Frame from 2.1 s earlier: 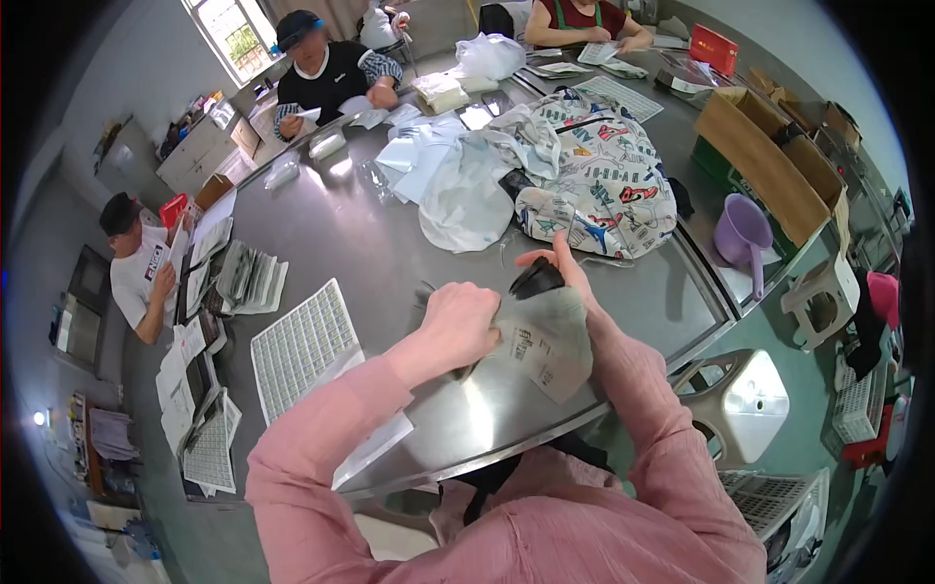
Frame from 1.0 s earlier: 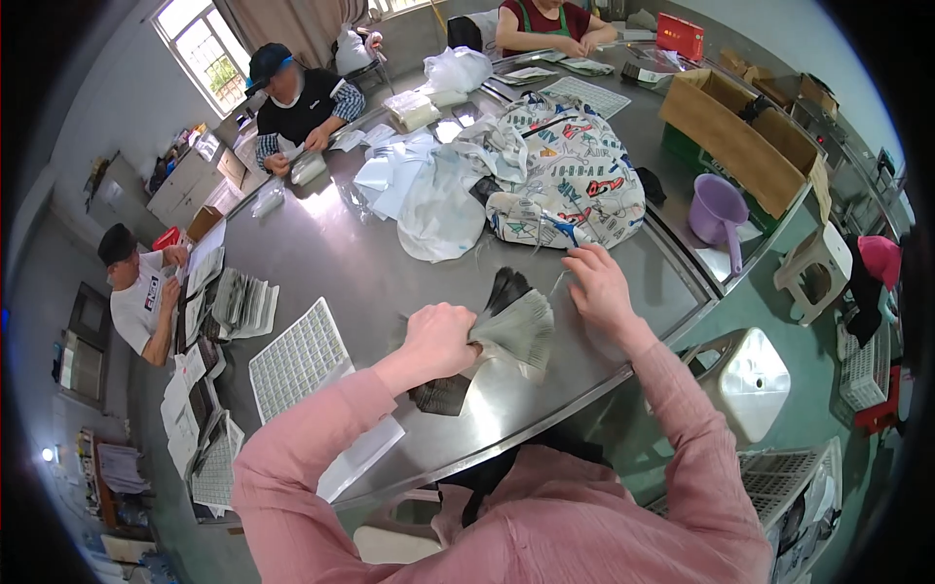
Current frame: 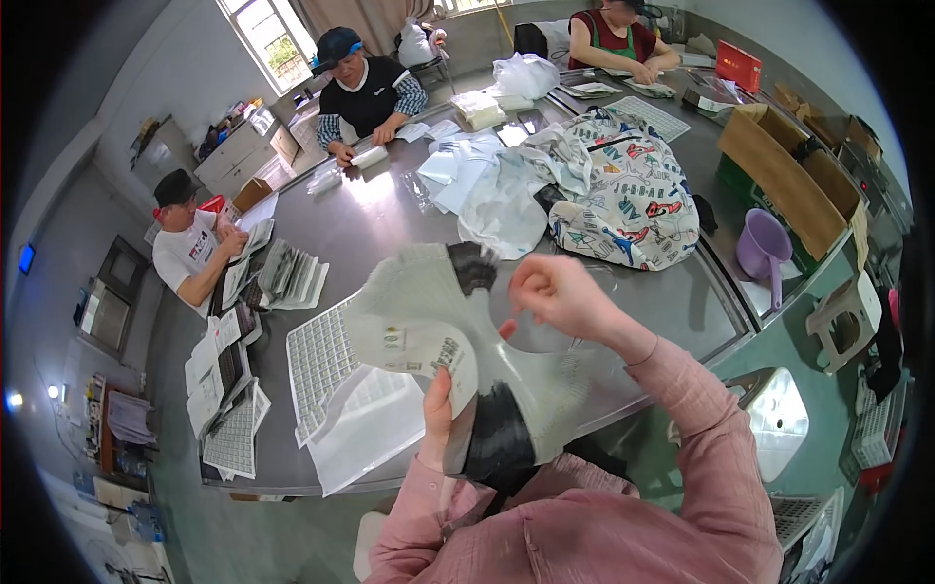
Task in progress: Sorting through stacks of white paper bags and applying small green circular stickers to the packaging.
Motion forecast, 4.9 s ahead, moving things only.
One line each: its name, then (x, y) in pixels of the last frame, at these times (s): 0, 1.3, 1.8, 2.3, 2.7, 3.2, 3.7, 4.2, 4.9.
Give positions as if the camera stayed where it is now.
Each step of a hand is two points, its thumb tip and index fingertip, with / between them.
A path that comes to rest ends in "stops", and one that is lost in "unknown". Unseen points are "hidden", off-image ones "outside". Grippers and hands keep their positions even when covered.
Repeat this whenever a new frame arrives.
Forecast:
bundle of white and dark brown bags: (460, 362) (479, 340) (539, 386) (422, 305) (486, 334) (488, 347) (483, 341) stops
thin clear plastic string: (504, 310) (569, 318) (520, 325) (474, 332) (471, 289) (491, 319) (488, 332) (461, 341) (481, 329)
left hand: (438, 363)/(473, 328) (466, 342)/(468, 324) (511, 397)/(513, 370) (431, 301)/(407, 299) (480, 335)/(462, 330) (487, 335)/(492, 361) (452, 341)/(452, 345) (441, 334)/(432, 337) (464, 305)/(484, 320)
right hand: (523, 285)/(523, 281) (611, 314)/(617, 311) (558, 305)/(551, 303) (532, 356)/(546, 368) (460, 261)/(472, 277) (468, 280)/(479, 299) (545, 329)/(562, 324) (530, 346)/(546, 347) (476, 299)/(498, 301)

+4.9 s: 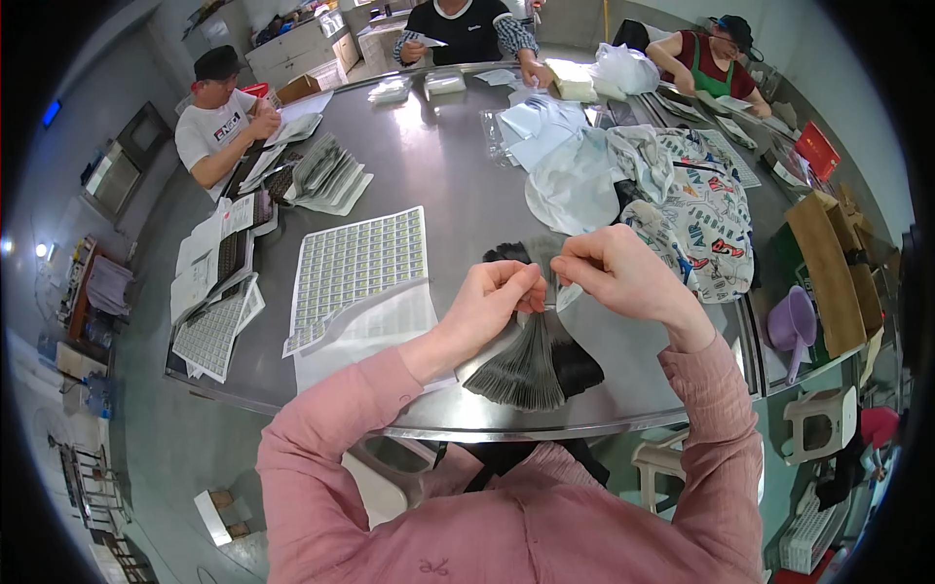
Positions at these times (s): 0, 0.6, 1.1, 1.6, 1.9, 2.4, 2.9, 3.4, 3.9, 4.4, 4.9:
thin clear plastic string: (551, 298) (563, 280) (554, 275) (557, 285) (540, 287) (552, 293) (541, 293) (560, 286) (549, 291) (538, 285) (533, 291)
left hand: (535, 266)/(547, 289) (554, 289)/(559, 287) (542, 280)/(552, 277) (541, 308)/(554, 295) (529, 292)/(527, 291) (544, 279)/(549, 305) (552, 295)/(550, 287) (547, 291)/(554, 285) (544, 297)/(550, 289) (533, 283)/(527, 286) (520, 308)/(502, 315)
right hand: (562, 265)/(577, 276) (562, 249)/(541, 244) (578, 280)/(576, 274) (556, 276)/(536, 253) (555, 283)/(548, 282) (566, 296)/(574, 294) (556, 300)/(563, 295) (578, 291)/(577, 286) (567, 293)/(555, 271) (556, 286)/(543, 278) (566, 285)/(567, 283)

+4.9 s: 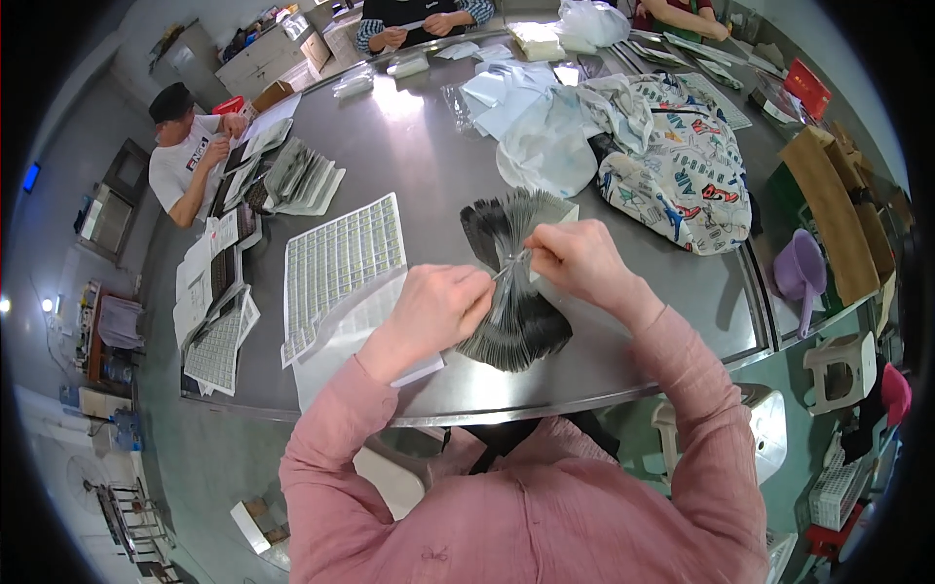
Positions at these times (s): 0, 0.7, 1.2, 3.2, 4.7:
bundle of white and dark brown bags: (516, 280) (505, 279) (512, 262) (529, 282) (535, 279)
thin clear plastic string: (510, 264) (511, 266) (519, 250) (530, 276) (528, 274)
left hand: (491, 286)/(473, 295) (464, 331)/(425, 308) (445, 329)/(412, 296) (486, 331)/(423, 276) (526, 292)/(511, 268)
right hand: (540, 255)/(540, 252) (557, 187)/(522, 210) (581, 171)/(538, 186) (614, 209)/(565, 213) (655, 221)/(629, 234)

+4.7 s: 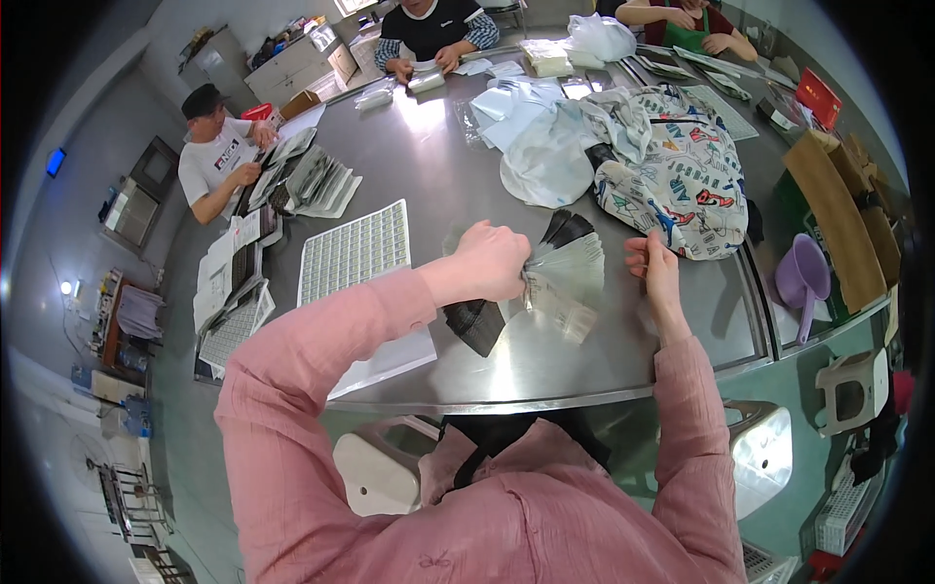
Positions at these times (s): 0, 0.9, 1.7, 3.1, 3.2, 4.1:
bundle of white and dark brown bags: (529, 280) (380, 147) stops
partly used sticker sheet: (383, 355) (383, 355) (383, 355) (383, 355) (383, 355) (375, 263)
left hand: (519, 291)/(507, 269) (378, 136)/(360, 131) (465, 329)/(468, 311) outside outside (238, 544)/(231, 543)
right hand: (652, 230)/(628, 243) (625, 278)/(625, 279) (603, 295)/(605, 290) (556, 278)/(558, 276) (488, 283)/(489, 276) (423, 178)/(414, 169)

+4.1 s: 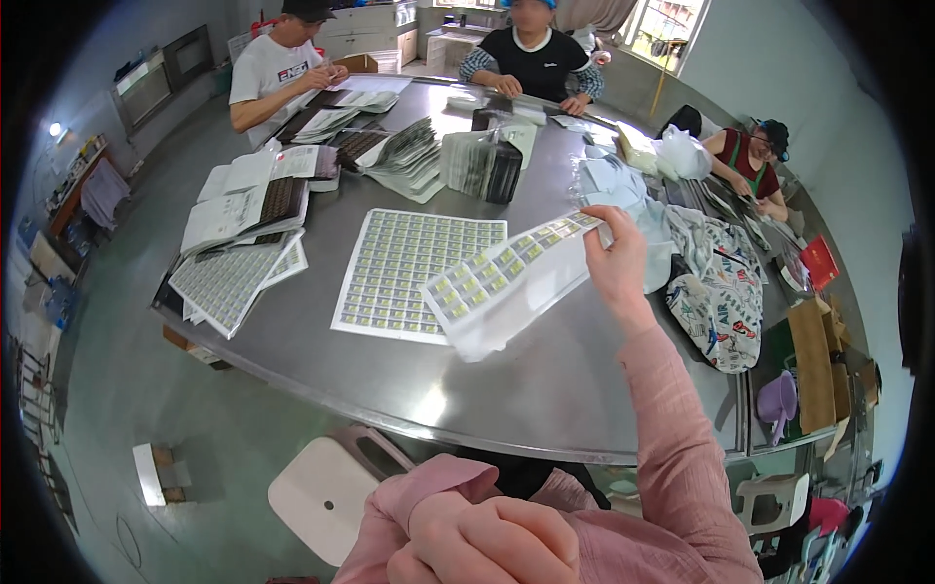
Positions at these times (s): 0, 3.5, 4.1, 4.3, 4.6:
partly used sticker sheet: (514, 282) (669, 373) (669, 373) (654, 376) (635, 363)
left hand: outside (610, 408)/(607, 367) (625, 382)/(606, 359) (623, 378)/(609, 362) (624, 370)/(620, 361)
right hand: (592, 226)/(588, 212) (830, 509)/(854, 479) (682, 398)/(708, 365) (630, 402)/(629, 388) (631, 409)/(622, 395)

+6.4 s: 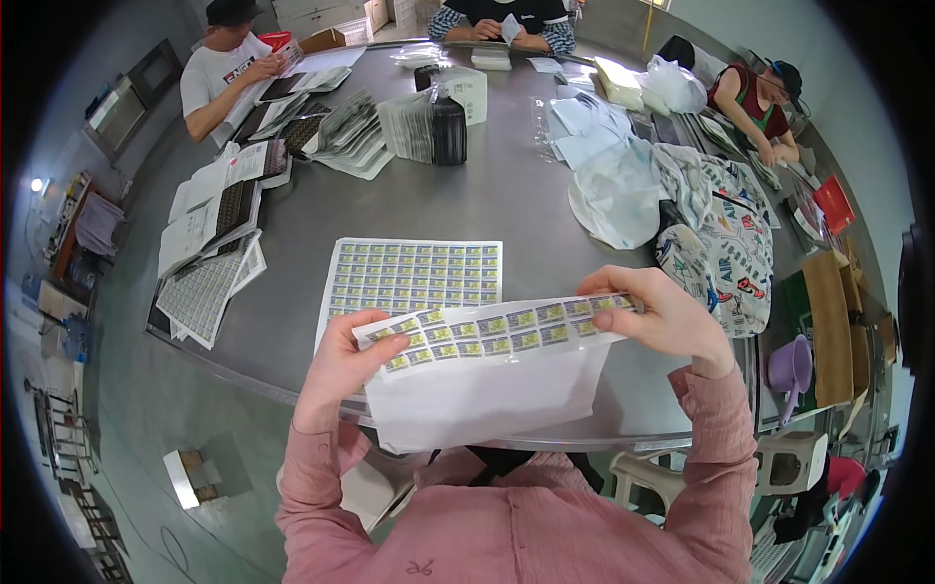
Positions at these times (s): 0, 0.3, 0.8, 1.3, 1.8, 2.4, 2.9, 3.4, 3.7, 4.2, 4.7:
partly used sticker sheet: (489, 368) (466, 369) (402, 352) (374, 321) stops
stack of white and dark brown bags: (206, 223) (206, 223) (206, 223) (206, 223) (206, 223) (205, 226) (202, 225) (240, 234) (488, 286) (637, 357) (585, 364)
left hand: (407, 342)/(407, 333) (393, 337)/(399, 330) (347, 301)/(350, 297) (295, 293)/(278, 281) (220, 255)/(224, 255) (226, 215)/(233, 218) (216, 212)/(219, 224) (231, 261)/(237, 264) (449, 386)/(443, 360) (563, 364)/(554, 326) (567, 385)/(558, 370)
right hand: (586, 343)/(587, 302) (543, 342)/(548, 317) (486, 296)/(495, 274) (497, 334)/(497, 300) (520, 319)/(515, 296) (532, 313)/(524, 306) (525, 320)/(517, 313) (528, 305)/(517, 298) (581, 274)/(537, 269) (655, 362)/(647, 340) (604, 379)/(611, 351)

